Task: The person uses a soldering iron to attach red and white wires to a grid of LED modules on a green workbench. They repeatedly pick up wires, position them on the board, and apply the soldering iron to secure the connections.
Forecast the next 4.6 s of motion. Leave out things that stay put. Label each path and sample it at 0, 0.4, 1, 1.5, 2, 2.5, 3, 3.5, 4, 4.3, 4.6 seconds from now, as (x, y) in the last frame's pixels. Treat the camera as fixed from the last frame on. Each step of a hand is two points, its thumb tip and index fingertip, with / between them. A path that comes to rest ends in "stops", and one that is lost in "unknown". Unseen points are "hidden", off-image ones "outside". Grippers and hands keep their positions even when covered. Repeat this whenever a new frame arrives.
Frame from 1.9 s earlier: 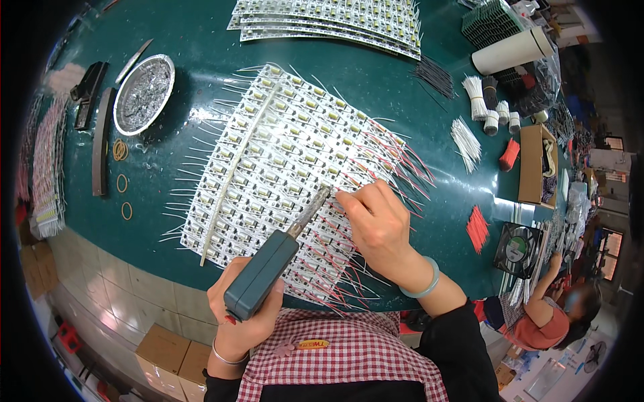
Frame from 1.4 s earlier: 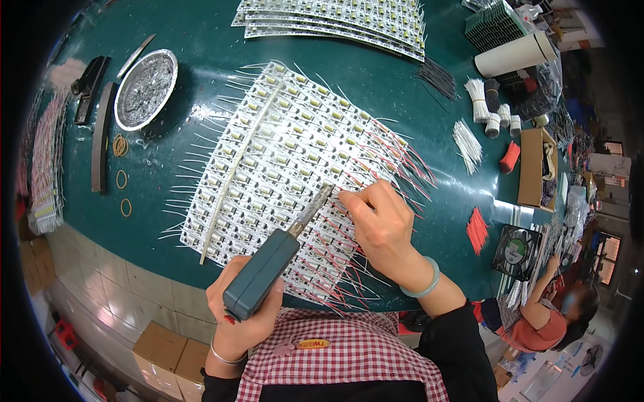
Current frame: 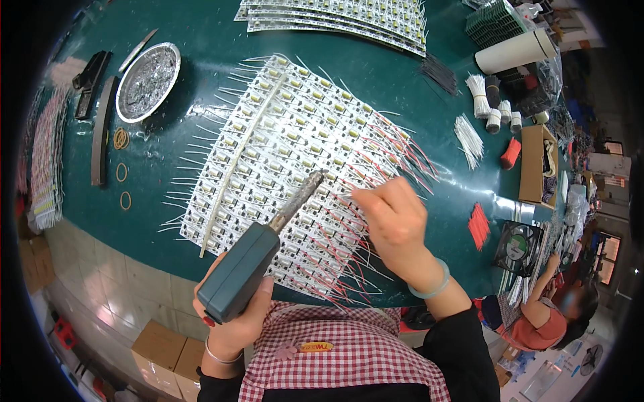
dark green soldering gun: (251, 257) (236, 260) (257, 268) (268, 270) (251, 275) (245, 273) (256, 280) (259, 279) (248, 283) (250, 283) (241, 282)
left hand: (264, 283)/(249, 260) (253, 286)/(236, 260) (267, 289)/(257, 273) (274, 288)/(265, 276) (266, 294)/(254, 276) (261, 294)/(247, 277) (267, 299)/(257, 286) (267, 298)/(260, 288) (263, 303)/(253, 286) (264, 303)/(252, 287) (259, 303)/(246, 288)
right hand: (367, 206)/(362, 195) (380, 219)/(374, 209) (351, 213)/(341, 202) (352, 212)/(341, 201) (351, 212)/(342, 200) (355, 224)/(348, 217) (345, 223)/(336, 216) (344, 223)/(337, 214) (339, 218)/(336, 214) (345, 222)/(338, 215) (357, 232)/(350, 225)

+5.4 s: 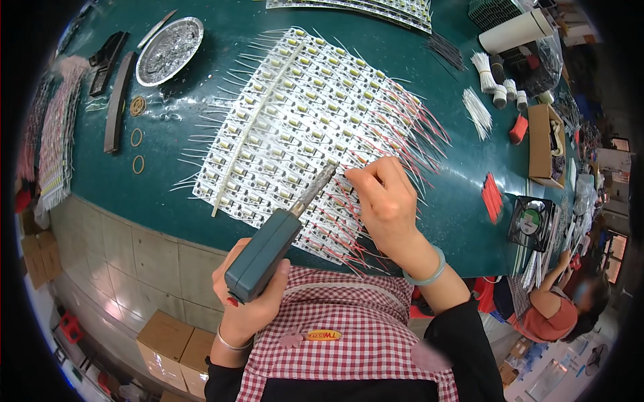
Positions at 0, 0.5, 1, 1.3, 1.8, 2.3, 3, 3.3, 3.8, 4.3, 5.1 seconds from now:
dark green soldering gun: (272, 241) (276, 238) (184, 236) (105, 177) (209, 257) (264, 255) (258, 260) (256, 260) (254, 260) (258, 268) (252, 273)
left hand: (281, 264)/(273, 248) (283, 259)/(277, 249) (211, 250)/(180, 228) (130, 191)/(112, 175) (238, 277)/(213, 251) (275, 276)/(267, 261) (271, 279)/(263, 264) (272, 280)/(262, 263) (270, 280)/(258, 265) (270, 289)/(259, 275) (266, 291)/(257, 278)
right hand: (363, 187)/(354, 174) (362, 185)/(352, 170) (362, 184)/(354, 170) (358, 183)/(350, 171) (361, 199)/(355, 189) (352, 197)/(347, 188) (350, 199)/(345, 187) (352, 199)/(345, 188) (353, 208)/(347, 197) (346, 209)/(340, 201) (345, 210)/(339, 201)

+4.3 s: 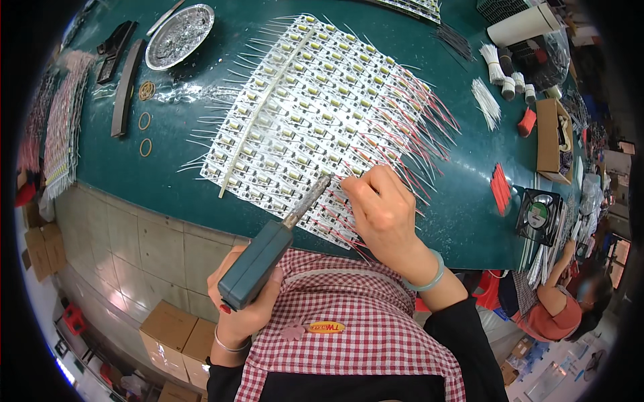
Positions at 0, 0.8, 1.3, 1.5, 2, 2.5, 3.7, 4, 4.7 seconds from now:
dark green soldering gun: (265, 251) (258, 256) (255, 257) (256, 260) (260, 264) (262, 261) (194, 263) (199, 280) (202, 302)
left hand: (276, 274)/(266, 258) (272, 276)/(263, 262) (270, 278)/(260, 264) (270, 278)/(260, 264) (272, 283)/(263, 272) (272, 281)/(264, 270) (229, 284)/(204, 261) (235, 297)/(207, 272) (246, 308)/(216, 288)
right hand: (355, 193)/(349, 184) (355, 194)/(348, 185) (353, 201)/(356, 198) (346, 200)/(347, 197) (344, 200)/(343, 198) (344, 203)/(344, 198) (318, 396)/(299, 389) outside outside

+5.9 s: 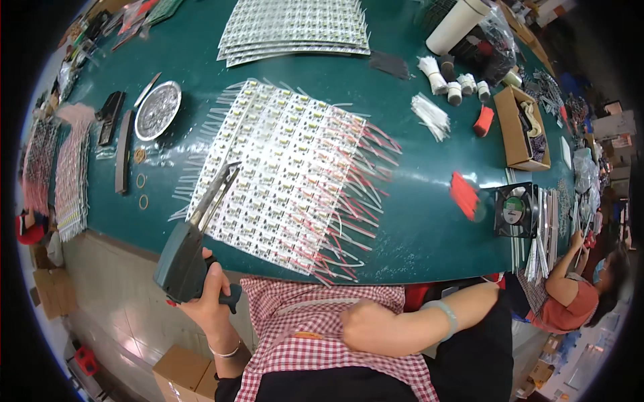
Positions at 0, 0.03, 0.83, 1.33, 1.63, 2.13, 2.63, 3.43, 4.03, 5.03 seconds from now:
dark green soldering gun: (184, 249) (184, 247) (178, 239) (177, 256) (178, 256) (174, 262) (193, 275) (209, 282) (224, 295) (250, 299)
short white wires: hidden hidden hidden hidden hidden hidden (413, 148) (407, 163) (284, 233) (287, 235)
left hand: (216, 266)/(195, 246) (214, 266)/(192, 246) (209, 256)/(183, 235) (209, 271)/(183, 251) (209, 271)/(186, 253) (205, 276)/(184, 259) (222, 288)/(202, 273) (234, 299)/(216, 281) (246, 311)/(229, 294) (260, 312)/(251, 305)
right hand: (360, 337)/(363, 328) (352, 335)/(356, 325) (435, 120)/(436, 117) (437, 118)/(438, 117) (440, 123)/(442, 123) (443, 121)/(441, 118) (427, 148)/(424, 145) (420, 163)/(418, 161) (305, 243)/(291, 236) (303, 248)/(294, 237)

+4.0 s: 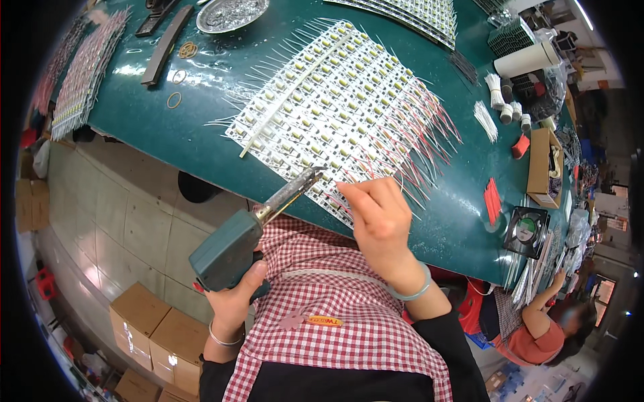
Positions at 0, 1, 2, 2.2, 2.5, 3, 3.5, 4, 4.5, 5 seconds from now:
dark green soldering gun: (235, 239) (266, 250) (248, 254) (249, 257) (252, 258) (260, 257) (239, 261) (214, 225) (204, 197) (237, 107)
short white wires: (335, 182) (333, 186) (378, 220) (332, 203) (327, 197) (325, 197) (324, 198) (415, 201) (475, 107) hidden
left hand: (259, 265)/(242, 239) (275, 270)/(267, 259) (265, 272)/(253, 256) (265, 274)/(254, 259) (267, 276)/(258, 261) (269, 275)/(261, 264) (259, 275)/(246, 258) (242, 245)/(226, 225) (230, 216)/(215, 198) (272, 134)/(248, 106)
right hand: (353, 200)/(345, 187) (346, 205)/(342, 190) (395, 236)/(394, 222) (346, 218)/(342, 207) (338, 208)/(335, 200) (339, 210)/(336, 201) (339, 212)/(334, 201) (425, 208)/(428, 203) (476, 117)/(479, 111) (448, 71)/(449, 72)

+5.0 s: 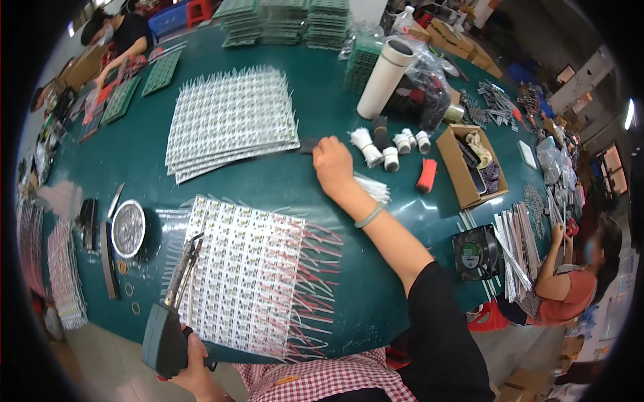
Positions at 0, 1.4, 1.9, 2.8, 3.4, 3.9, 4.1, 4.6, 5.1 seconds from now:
dark green soldering gun: (166, 327) (110, 301) (172, 281) (236, 265) (243, 264) (238, 265) (239, 267) (227, 275) (237, 277)
short black wires: (310, 149) hidden (283, 211) (279, 218) (278, 218) (279, 218) (278, 218) (274, 227) (274, 230)
left hand: (191, 333)/(172, 321) (139, 311)/(114, 295) (197, 298)/(172, 282) (244, 282)/(235, 275) (248, 281)/(240, 281) (245, 281)/(237, 277) (246, 283)/(237, 278) (239, 292)/(226, 281) (244, 294)/(236, 287)
right hand: (318, 156)/(319, 157) (323, 198)/(318, 194) (303, 211)/(294, 210) (293, 234)/(282, 220) (292, 233)/(281, 219) (294, 233)/(283, 220) (294, 233)/(282, 219) (293, 241)/(282, 227) (291, 241)/(281, 230)

